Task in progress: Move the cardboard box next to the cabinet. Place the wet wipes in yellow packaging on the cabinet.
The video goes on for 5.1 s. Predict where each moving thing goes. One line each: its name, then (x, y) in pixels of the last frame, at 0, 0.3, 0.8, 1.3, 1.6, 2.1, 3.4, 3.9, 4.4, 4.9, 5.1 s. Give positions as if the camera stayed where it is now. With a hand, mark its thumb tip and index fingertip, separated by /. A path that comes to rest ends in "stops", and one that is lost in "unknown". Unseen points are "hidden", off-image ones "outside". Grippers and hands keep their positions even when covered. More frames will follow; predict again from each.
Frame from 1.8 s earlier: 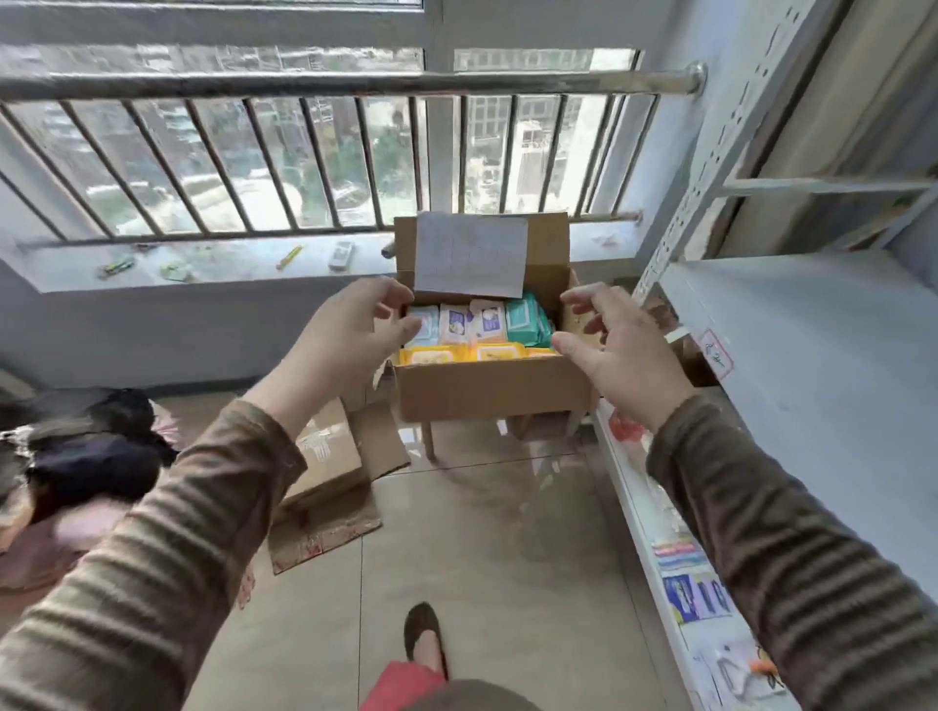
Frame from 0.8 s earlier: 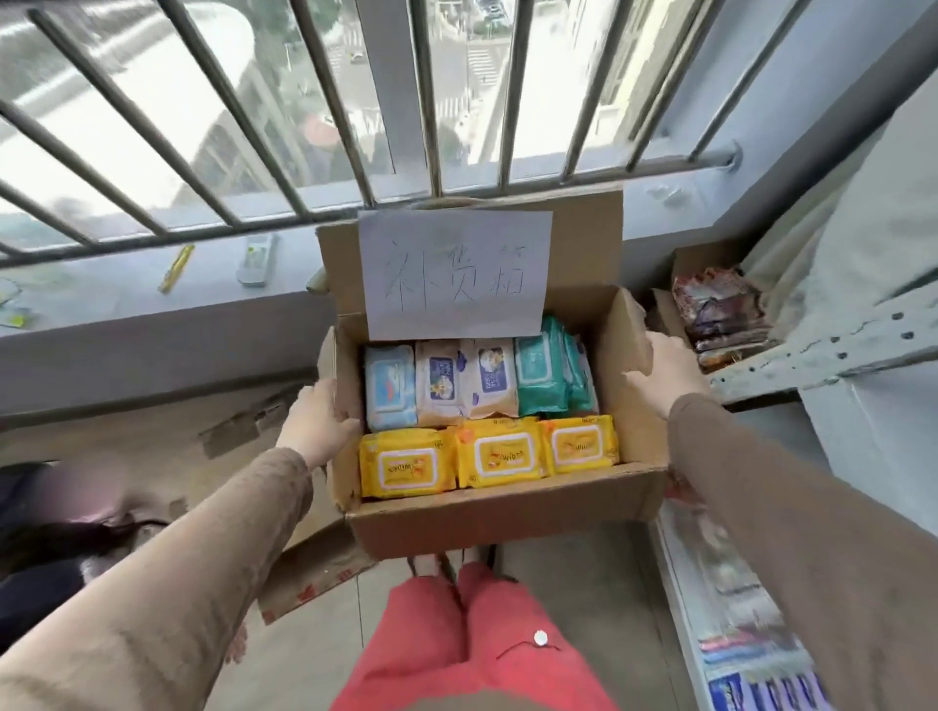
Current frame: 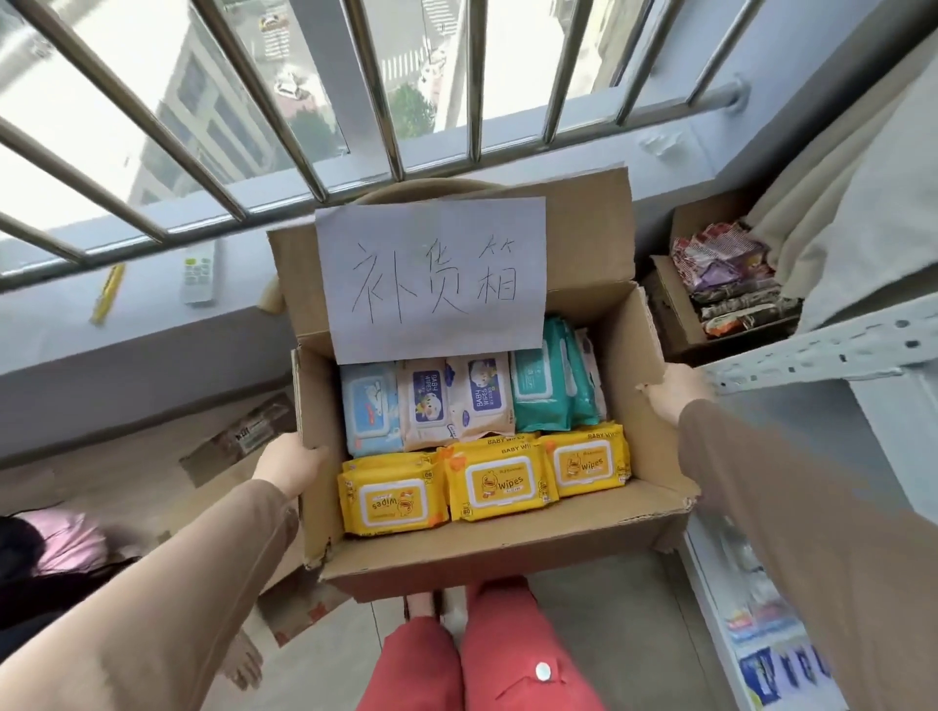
open cardboard box with paper label: (481, 418) (480, 472) (520, 659) outside outside outside outside outside stops
yellow wet wipes pack: (393, 497) (393, 497) (393, 497) (393, 497) (393, 497) (393, 497) (393, 497) outside outside outside outside
yellow wet wipes pack: (495, 478) (495, 478) (495, 478) (495, 478) (495, 478) (495, 478) (495, 478) outside outside outside outside
left hand: (323, 451)/(324, 463) (308, 478)/(308, 492) (418, 627)/(397, 621) outside outside outside outside outside outside outside outside
right hand: (641, 383)/(654, 383) (663, 515)/(681, 523) outside outside outside outside outside outside outside outside outside

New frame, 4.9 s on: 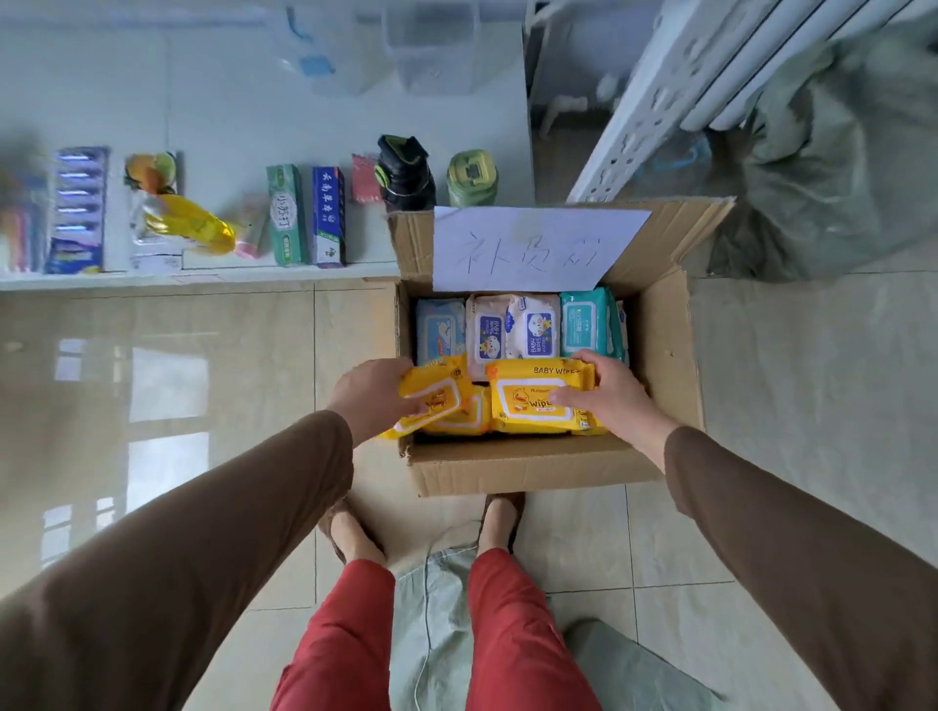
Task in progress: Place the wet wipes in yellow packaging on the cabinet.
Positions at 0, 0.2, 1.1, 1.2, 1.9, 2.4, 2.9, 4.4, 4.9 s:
yellow wet wipes pack: (425, 397) (301, 359) outside outside outside outside outside hidden hidden
yellow wet wipes pack: (541, 394) (484, 338) outside outside outside outside outside hidden hidden
left hand: (425, 406)/(413, 385) (270, 380)/(249, 364) outside outside outside outside outside (237, 219)/(281, 183) (426, 377)/(441, 341)
right hand: (541, 396)/(558, 364) (425, 359)/(459, 312) unknown

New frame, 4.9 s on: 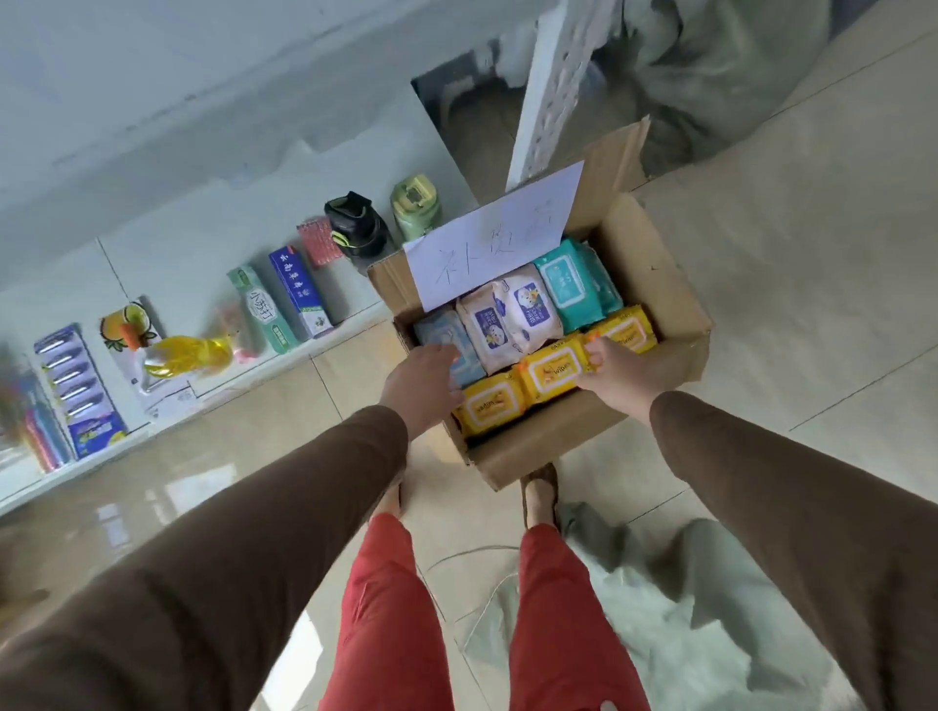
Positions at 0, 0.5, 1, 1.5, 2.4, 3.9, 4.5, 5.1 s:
yellow wet wipes pack: (490, 403) (494, 400) (498, 402) (161, 479) outside outside hidden hidden
yellow wet wipes pack: (554, 369) (555, 368) (557, 366) (297, 387) outside outside stops
left hand: (461, 391)/(457, 354) (487, 410)/(478, 384) (501, 411)/(481, 396) (172, 507)/(131, 504) outside outside outside (208, 373)/(232, 346)
right hand: (572, 376)/(587, 349) (556, 376)/(585, 350) (552, 371)/(569, 356) (299, 410)/(310, 363) outside outside outside (381, 419)/(405, 383)

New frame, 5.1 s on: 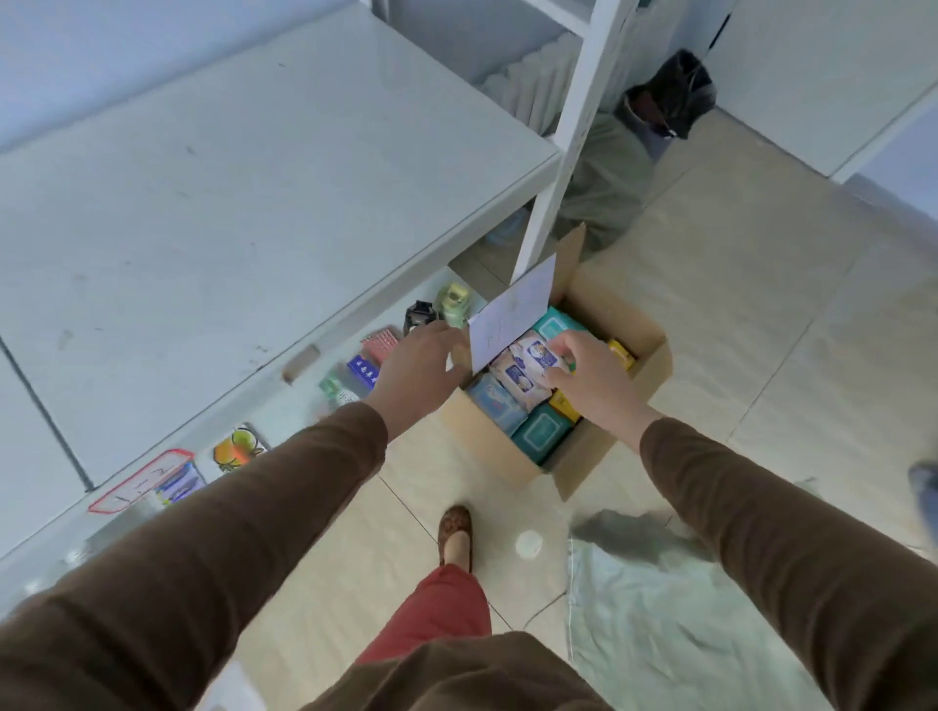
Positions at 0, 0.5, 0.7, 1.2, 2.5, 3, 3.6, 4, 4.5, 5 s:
yellow wet wipes pack: (567, 402) (567, 402) (567, 402) (570, 398) (384, 465) outside outside outside outside outside
yellow wet wipes pack: (616, 356) (616, 356) (616, 356) (608, 363) (472, 381) outside outside outside outside outside
left hand: (463, 363)/(466, 351) (562, 361)/(557, 350) (582, 374)/(572, 364) (575, 399)/(566, 388) (411, 474)/(377, 496) outside outside outside outside outside
right hand: (547, 368)/(550, 351) (642, 341)/(633, 333) (643, 340)/(635, 333) (619, 352)/(605, 342) (487, 381)/(479, 366) outside outside outside outside outside

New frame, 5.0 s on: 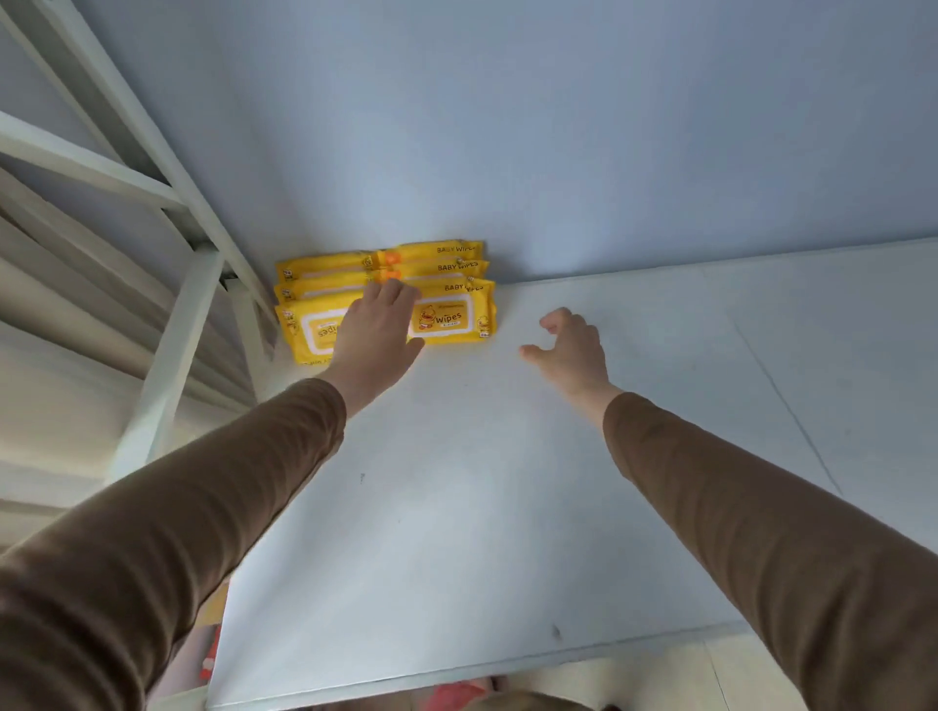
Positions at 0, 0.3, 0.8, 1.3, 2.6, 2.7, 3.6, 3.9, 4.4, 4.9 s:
yellow wet wipes pack: outside outside outside outside outside outside outside outside (646, 600) (378, 408)
yellow wet wipes pack: outside outside outside outside outside outside outside outside (869, 531) (519, 353)
left hand: (417, 344)/(414, 302) (642, 421)/(641, 391) outside outside outside outside outside outside (687, 651)/(658, 651) (385, 428)/(362, 404)
right hand: (524, 348)/(542, 328) (746, 450)/(750, 426) outside outside outside outside outside outside (862, 520)/(846, 494) (522, 349)/(525, 329)

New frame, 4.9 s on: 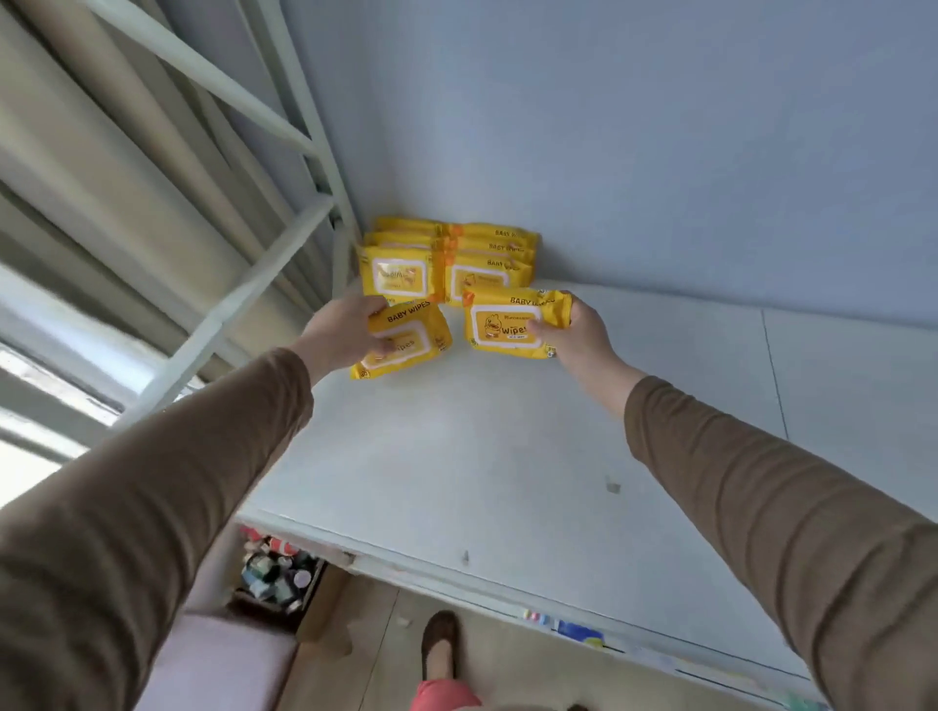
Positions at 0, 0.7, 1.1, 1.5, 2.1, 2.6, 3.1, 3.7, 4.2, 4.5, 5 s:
yellow wet wipes pack: (400, 339) (398, 289) stops
yellow wet wipes pack: (517, 323) (480, 299) stops
left hand: (395, 350)/(385, 327) (396, 294)/(394, 264) (425, 310)/(434, 269) (683, 467)/(693, 440) outside outside outside outside outside outside outside
right hand: (525, 322)/(535, 307) (490, 309)/(512, 298) (521, 340)/(554, 328) (794, 550)/(821, 525) outside outside outside outside outside outside outside

